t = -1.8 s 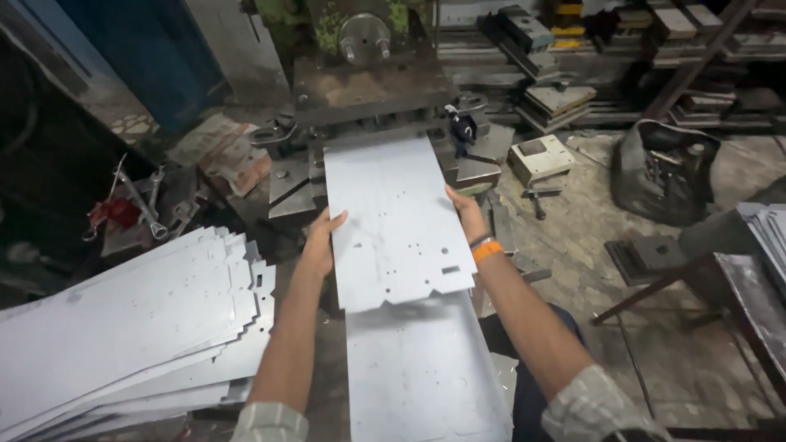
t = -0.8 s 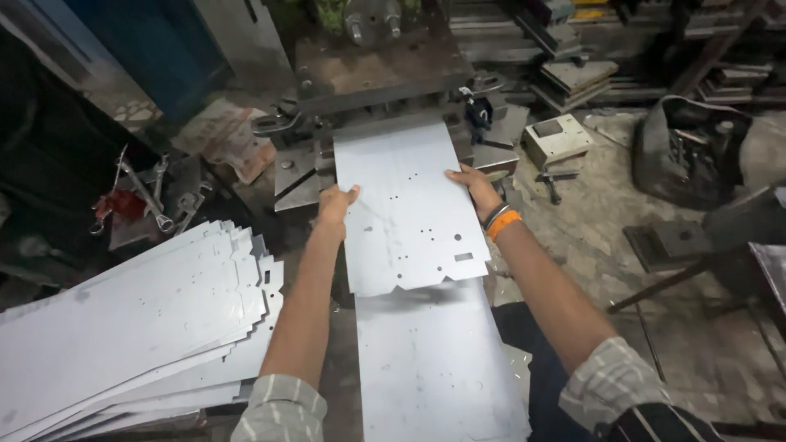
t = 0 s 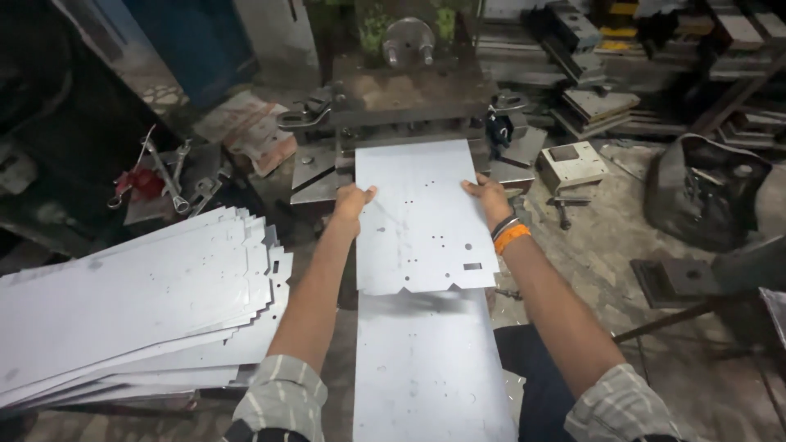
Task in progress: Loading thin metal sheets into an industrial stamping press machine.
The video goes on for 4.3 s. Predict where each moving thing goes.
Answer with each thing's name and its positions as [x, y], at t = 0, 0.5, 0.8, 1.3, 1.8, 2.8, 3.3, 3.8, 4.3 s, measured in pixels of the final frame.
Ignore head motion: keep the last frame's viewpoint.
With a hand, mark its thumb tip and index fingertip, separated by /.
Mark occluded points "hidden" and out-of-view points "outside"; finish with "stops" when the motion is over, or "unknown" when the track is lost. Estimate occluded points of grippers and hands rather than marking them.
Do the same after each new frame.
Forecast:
punched metal sheet: [420, 199] [426, 229] [420, 306] [418, 332] [412, 311] stops
punched metal sheet: [120, 298] [120, 298] [120, 298] [120, 298] [120, 298] [233, 319] [412, 306] [426, 270] [407, 190]
left hand: [374, 190]/[367, 188] [368, 214]/[373, 216] [374, 307]/[367, 292] [374, 309]/[367, 296] [218, 290]/[194, 279] [199, 373]/[192, 361] [359, 349]/[361, 331] [355, 269]/[367, 263] [342, 194]/[351, 199]
right hand: [463, 184]/[467, 174] [468, 223]/[471, 196] [471, 293]/[473, 281] [461, 305]/[465, 297] [369, 317]/[366, 298] [403, 320]/[381, 326] [490, 321]/[479, 306] [495, 311]/[480, 291] [462, 188]/[465, 173]

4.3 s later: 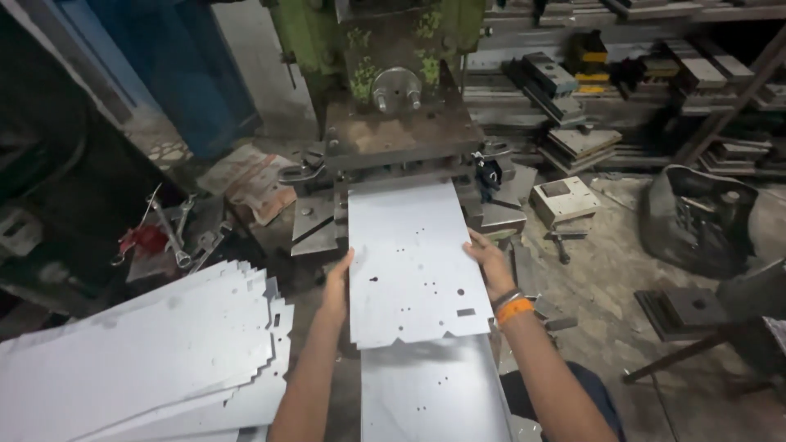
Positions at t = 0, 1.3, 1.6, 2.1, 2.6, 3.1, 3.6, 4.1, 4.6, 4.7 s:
punched metal sheet: [411, 246] [413, 244] [411, 243] [408, 239] [412, 237] [422, 342] [427, 390] [427, 377] [416, 353] [414, 353]
left hand: [350, 253]/[358, 256] [365, 231]/[363, 233] [363, 231]/[361, 233] [362, 228]/[360, 231] [365, 225]/[362, 228] [350, 310]/[357, 305] [384, 332]/[376, 328] [372, 327]/[365, 321] [372, 338]/[366, 343] [368, 340]/[368, 343]
right hand: [465, 245]/[467, 230] [467, 242]/[469, 227] [464, 242]/[466, 230] [460, 237]/[465, 225] [460, 234]/[466, 224] [502, 328]/[491, 324] [461, 323]/[465, 311] [468, 289]/[469, 281] [460, 299]/[475, 302] [457, 299]/[474, 300]

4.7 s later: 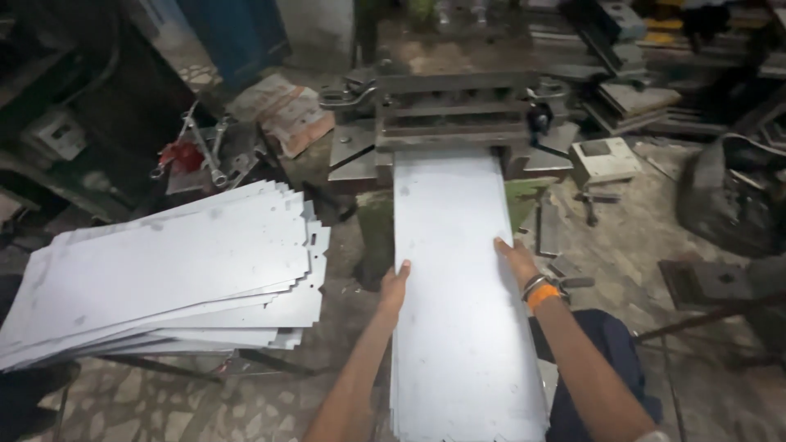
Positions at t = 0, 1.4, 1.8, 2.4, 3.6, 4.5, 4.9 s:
punched metal sheet: [459, 276] [472, 313] stops
punched metal sheet: [166, 265] [209, 272] [309, 302] [445, 273] [465, 180] stops
left hand: [407, 263]/[403, 267] [198, 309]/[195, 305] [270, 346]/[270, 333] [412, 307]/[399, 284] [421, 162]/[421, 163] stops
right hand: [498, 237]/[512, 242] [353, 281]/[336, 295] [470, 260]/[439, 268] [519, 269]/[512, 254] [528, 163]/[530, 157] [523, 162]/[528, 156] [521, 164]/[525, 158]

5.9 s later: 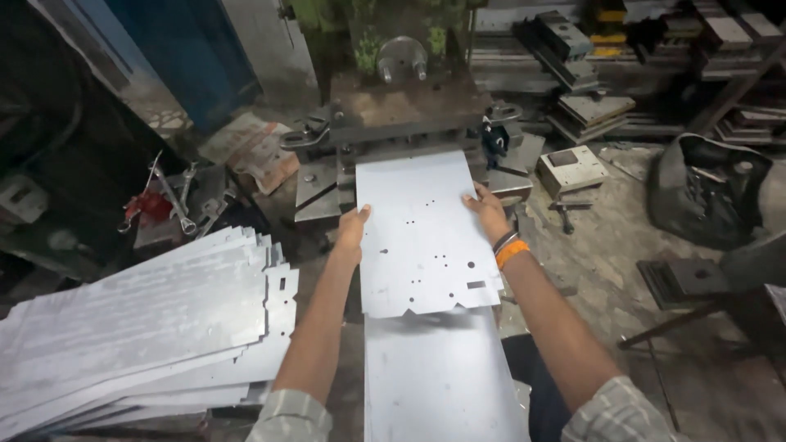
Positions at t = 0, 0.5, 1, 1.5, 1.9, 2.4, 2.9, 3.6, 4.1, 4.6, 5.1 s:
punched metal sheet: [421, 217] [435, 328] [433, 329] [416, 312] [411, 295] stops
streaked punched metal sheet: [138, 319] [138, 319] [138, 319] [138, 319] [138, 319] [175, 317] [242, 291] [433, 288] [422, 216] [423, 204] [427, 194]
left hand: [368, 206]/[367, 208] [385, 337]/[378, 315] [393, 328]/[376, 312] [348, 299]/[330, 280] [214, 290]/[191, 280] [264, 304]/[248, 296] [210, 333]/[201, 329] [395, 299]/[384, 285] [363, 203]/[372, 205] [374, 190]/[374, 193] [378, 183]/[378, 184]
right hand: [463, 196]/[467, 184] [488, 303]/[488, 295] [486, 302]/[487, 298] [478, 275]/[479, 276] [341, 305]/[338, 293] [297, 312]/[302, 312] [383, 271]/[360, 300] [487, 283]/[483, 276] [472, 216]/[479, 204] [477, 197]/[479, 189] [475, 188]/[477, 180]

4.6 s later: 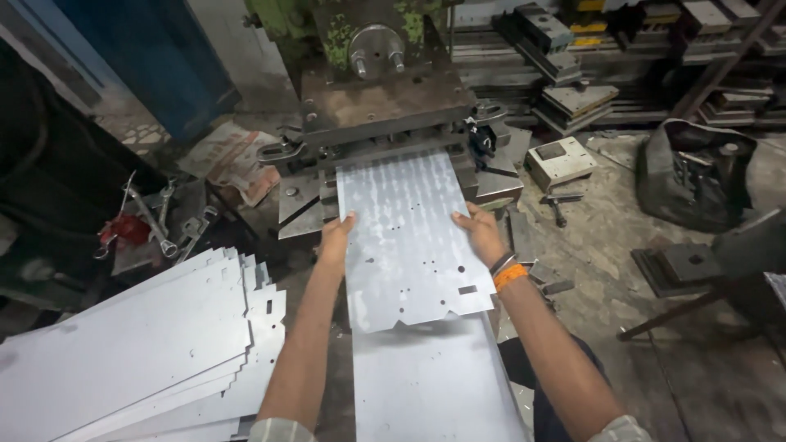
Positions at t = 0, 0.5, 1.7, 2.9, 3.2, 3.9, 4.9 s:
streaked punched metal sheet: [407, 223] [409, 213] [404, 227] [437, 392] [428, 372] [403, 329] [403, 329]
punched metal sheet: [117, 341] [117, 341] [117, 341] [117, 341] [117, 341] [117, 341] [160, 343]
left hand: [353, 215]/[354, 216] [357, 206]/[358, 207] [354, 213]/[354, 216] [375, 360]/[372, 354] [365, 332]/[363, 327] [243, 345]/[203, 338] [148, 392]/[180, 367]
right hand: [462, 216]/[462, 207] [458, 206]/[460, 197] [444, 198]/[447, 195] [485, 333]/[492, 320] [481, 320]/[484, 313] [314, 343]/[314, 322] [268, 308]/[279, 294]

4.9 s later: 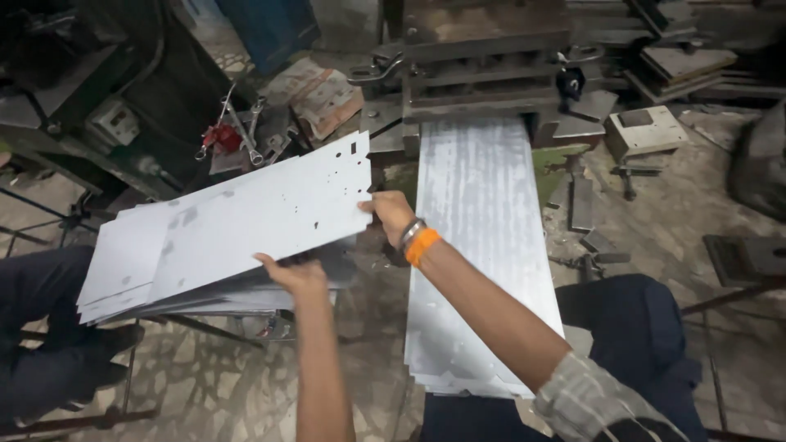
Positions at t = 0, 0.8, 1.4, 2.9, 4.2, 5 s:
punched metal sheet: [264, 215] [421, 243] [498, 250] [493, 162] [492, 165] [501, 293]
left hand: [253, 252]/[273, 244] [402, 293]/[388, 284] [481, 277]/[469, 265] [449, 142]/[445, 144] [441, 147]/[438, 151] [454, 275]/[449, 266]
right hand: [357, 205]/[365, 197] [516, 253]/[511, 232] [596, 274]/[592, 257] [556, 146]/[557, 137] [552, 149]/[560, 139] [556, 279]/[562, 268]

